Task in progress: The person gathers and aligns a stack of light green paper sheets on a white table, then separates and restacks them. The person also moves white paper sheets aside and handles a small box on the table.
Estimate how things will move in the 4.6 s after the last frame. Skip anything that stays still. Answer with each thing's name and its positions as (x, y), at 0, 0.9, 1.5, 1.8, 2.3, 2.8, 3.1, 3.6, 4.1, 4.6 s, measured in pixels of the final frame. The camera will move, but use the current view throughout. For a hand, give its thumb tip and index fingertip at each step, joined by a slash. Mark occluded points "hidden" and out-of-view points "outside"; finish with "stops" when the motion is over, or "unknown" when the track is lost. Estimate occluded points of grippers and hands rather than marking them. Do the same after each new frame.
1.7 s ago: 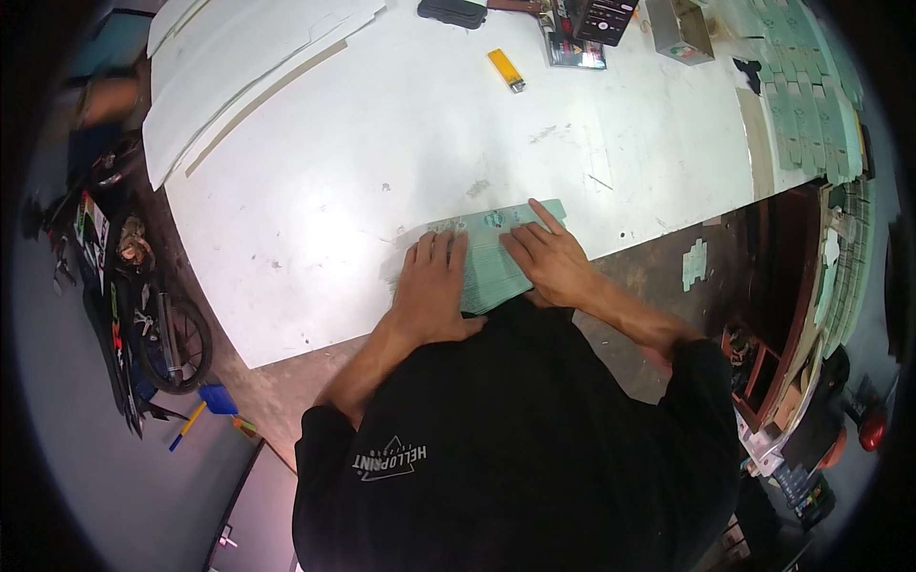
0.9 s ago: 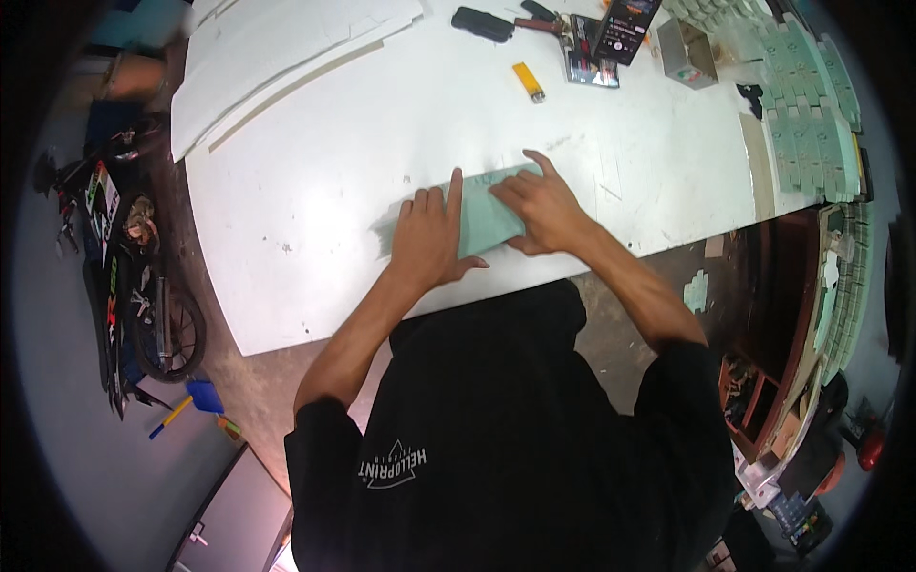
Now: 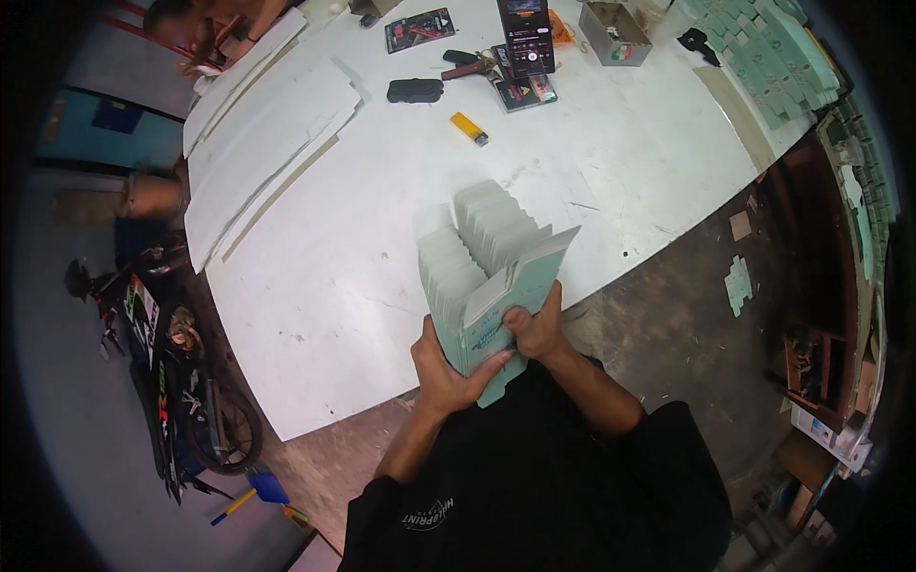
stack of light green paper box blanks: (490, 293) (412, 301) (469, 266) (520, 259) (536, 260) (503, 280) (502, 306) (502, 259) (425, 272) (422, 277)
left hand: (505, 354)/(462, 311) (452, 347)/(428, 318) (480, 340)/(442, 293) (515, 330)/(444, 271) (525, 323)/(470, 282) (451, 354)/(453, 269) (422, 347)/(441, 282) (488, 336)/(432, 250) (437, 302)/(398, 234) (443, 306)/(408, 248)
right hand: (494, 313)/(497, 268) (494, 303)/(462, 248) (478, 317)/(472, 250) (540, 290)/(540, 227) (533, 329)/(540, 258) (489, 324)/(492, 272) (490, 317)/(497, 283) (488, 327)/(480, 278) (425, 338)/(421, 224) (504, 311)/(458, 208)

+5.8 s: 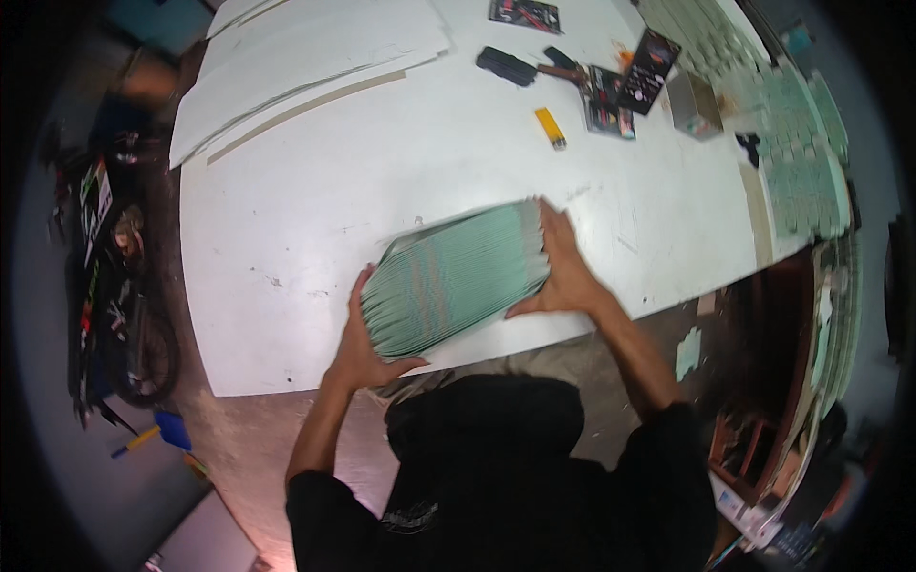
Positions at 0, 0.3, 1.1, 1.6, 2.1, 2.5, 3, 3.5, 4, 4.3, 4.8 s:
left hand: (418, 345)/(346, 263) (402, 319)/(343, 277) (411, 338)/(324, 261) (406, 332)/(350, 240) (414, 335)/(342, 269) (427, 323)/(406, 254) (427, 329)/(409, 269) (430, 325)/(416, 267) (436, 325)/(421, 269) stops
right hand: (506, 314)/(537, 203) (502, 306)/(525, 231) (509, 315)/(527, 208) (508, 311)/(502, 245) (503, 320)/(532, 227) (496, 298)/(507, 244) (541, 306)/(532, 213) (631, 107)/(630, 91) (622, 105)/(626, 80) (631, 96)/(630, 85) (629, 87)/(628, 85)

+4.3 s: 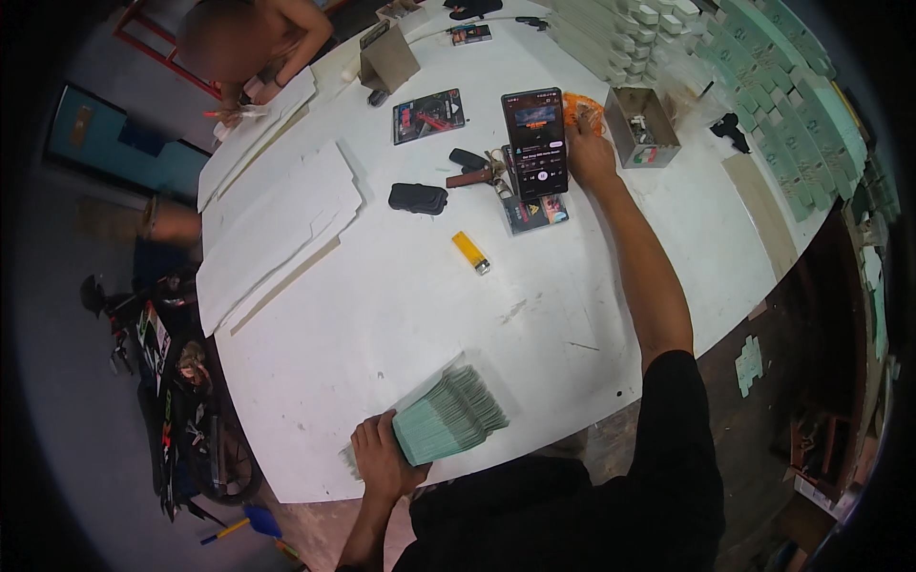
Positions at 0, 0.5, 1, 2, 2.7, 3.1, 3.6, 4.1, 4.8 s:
stack of light green paper box blanks: (432, 423) (430, 417) (429, 417) (407, 431) (413, 450) (458, 433) (456, 422) (448, 429) (381, 410)
rubber band: hidden hidden (602, 161) hidden hidden (502, 333) (471, 382) hidden hidden
left hand: (423, 451)/(393, 415) (424, 449)/(393, 410) (421, 441)/(398, 410) (398, 472)/(405, 415) (403, 505)/(405, 440) (458, 487)/(430, 425) (453, 470)/(414, 430) (444, 471)/(410, 426) (393, 431)/(370, 391)
right hand: (575, 148)/(570, 135) (567, 140)/(567, 137) (594, 147)/(592, 146) (500, 432)/(498, 390) (496, 418)/(478, 405) (486, 368)/(485, 329) (493, 482)/(455, 365) (473, 470)/(455, 394) (524, 416)/(521, 363)

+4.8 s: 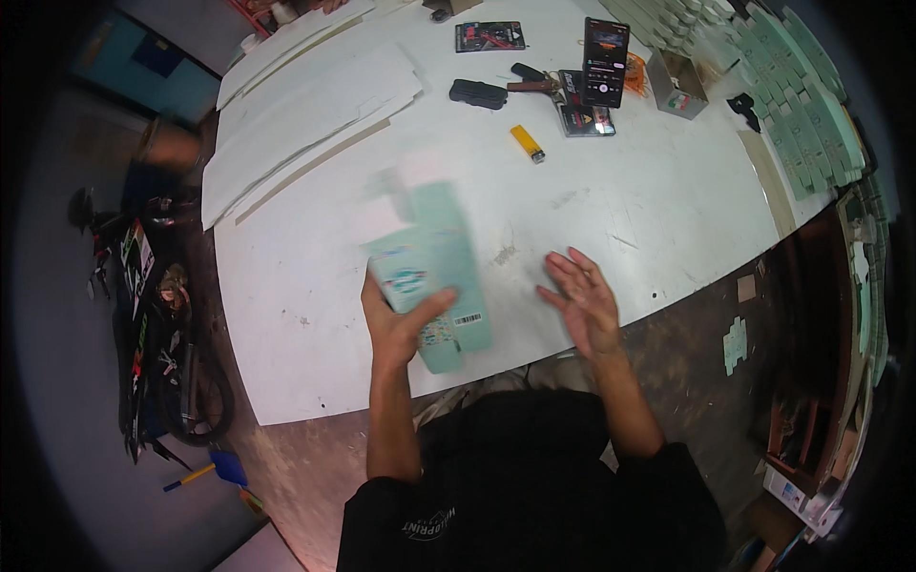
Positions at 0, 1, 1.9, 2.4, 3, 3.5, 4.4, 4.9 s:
stack of light green paper box blanks: (429, 272) (479, 278) (452, 308) (456, 301) (452, 299) (457, 293) (468, 301) (262, 381)
left hand: (445, 292)/(417, 254) (367, 363)/(386, 276) (334, 347)/(353, 282) (333, 349)/(352, 285) (381, 329)/(339, 284) (486, 318)/(435, 261) (493, 327)/(447, 259) (277, 384)/(235, 389)
right hand: (578, 295)/(571, 248) (564, 268)/(556, 200) (543, 302)/(545, 240) (546, 295)/(561, 219) (582, 278)/(584, 258) (502, 332)/(495, 333) (604, 295)/(599, 293) (354, 189)/(362, 156)

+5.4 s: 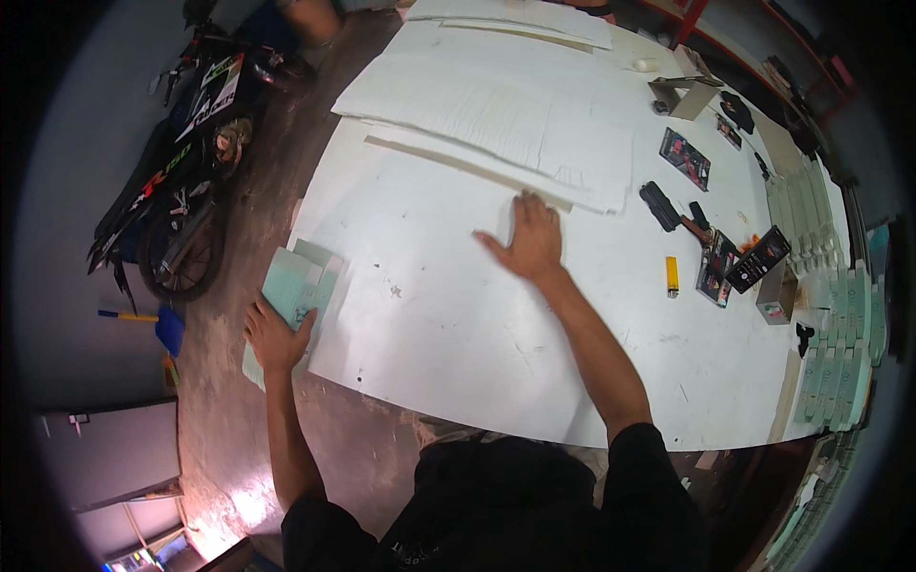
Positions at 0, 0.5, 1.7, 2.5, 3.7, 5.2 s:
batch of white paper sheets: (487, 126) (475, 235) (482, 306) (471, 306) (735, 441) (760, 429)
brown cardboard sheet: (469, 169) (428, 290) (391, 275) (380, 269) (754, 359) (662, 466)
left hand: (312, 315)/(254, 291) (349, 318)/(302, 288) (395, 339)/(404, 329) (376, 344)/(382, 332) (696, 366)/(694, 361) (613, 275)/(610, 263)
right hand: (479, 236)/(521, 199) (411, 395)/(444, 351) (602, 317)/(579, 323) (564, 293)/(544, 282) (705, 501)/(716, 482) (687, 462)/(694, 450)

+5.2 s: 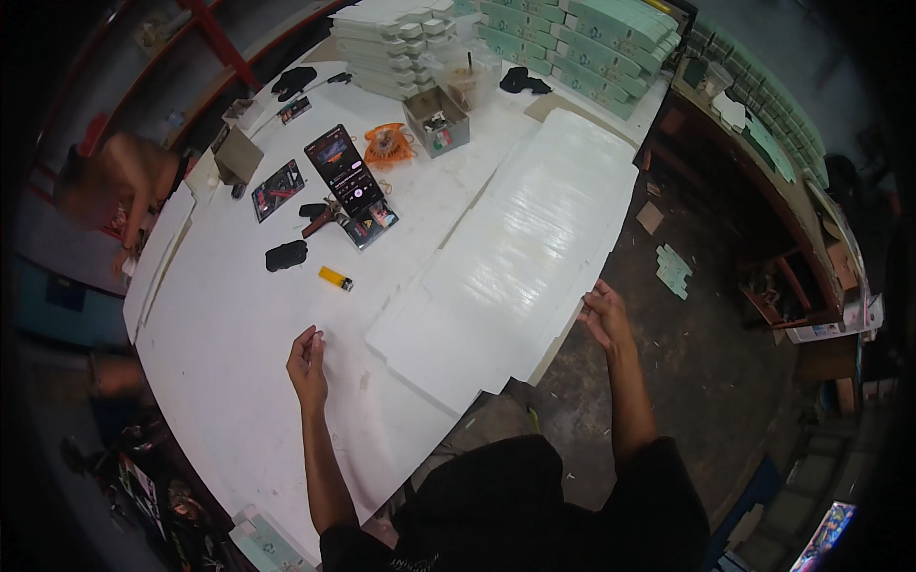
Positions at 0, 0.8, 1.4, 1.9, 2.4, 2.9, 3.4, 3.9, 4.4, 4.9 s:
brown cardboard sheet: (561, 336) (592, 312) (671, 329) (527, 246) (394, 57) (320, 43) (340, 63) (287, 124) stops
left hand: (316, 336)/(314, 327) (313, 357)/(308, 347) (315, 361)/(310, 352) (445, 325)/(451, 297) (341, 273)/(315, 228) (352, 453)/(335, 449) (366, 452)/(340, 448) (358, 447)/(332, 443) (359, 439)/(335, 432) (360, 436)/(338, 431)
right hand: (584, 296)/(580, 277) (617, 329)/(613, 310) (732, 349)/(729, 341) (715, 303)/(676, 270) (543, 220)/(542, 191) (380, 74)/(383, 71) (388, 95)/(393, 91) (387, 99)/(400, 86) (447, 495)/(495, 481) outside

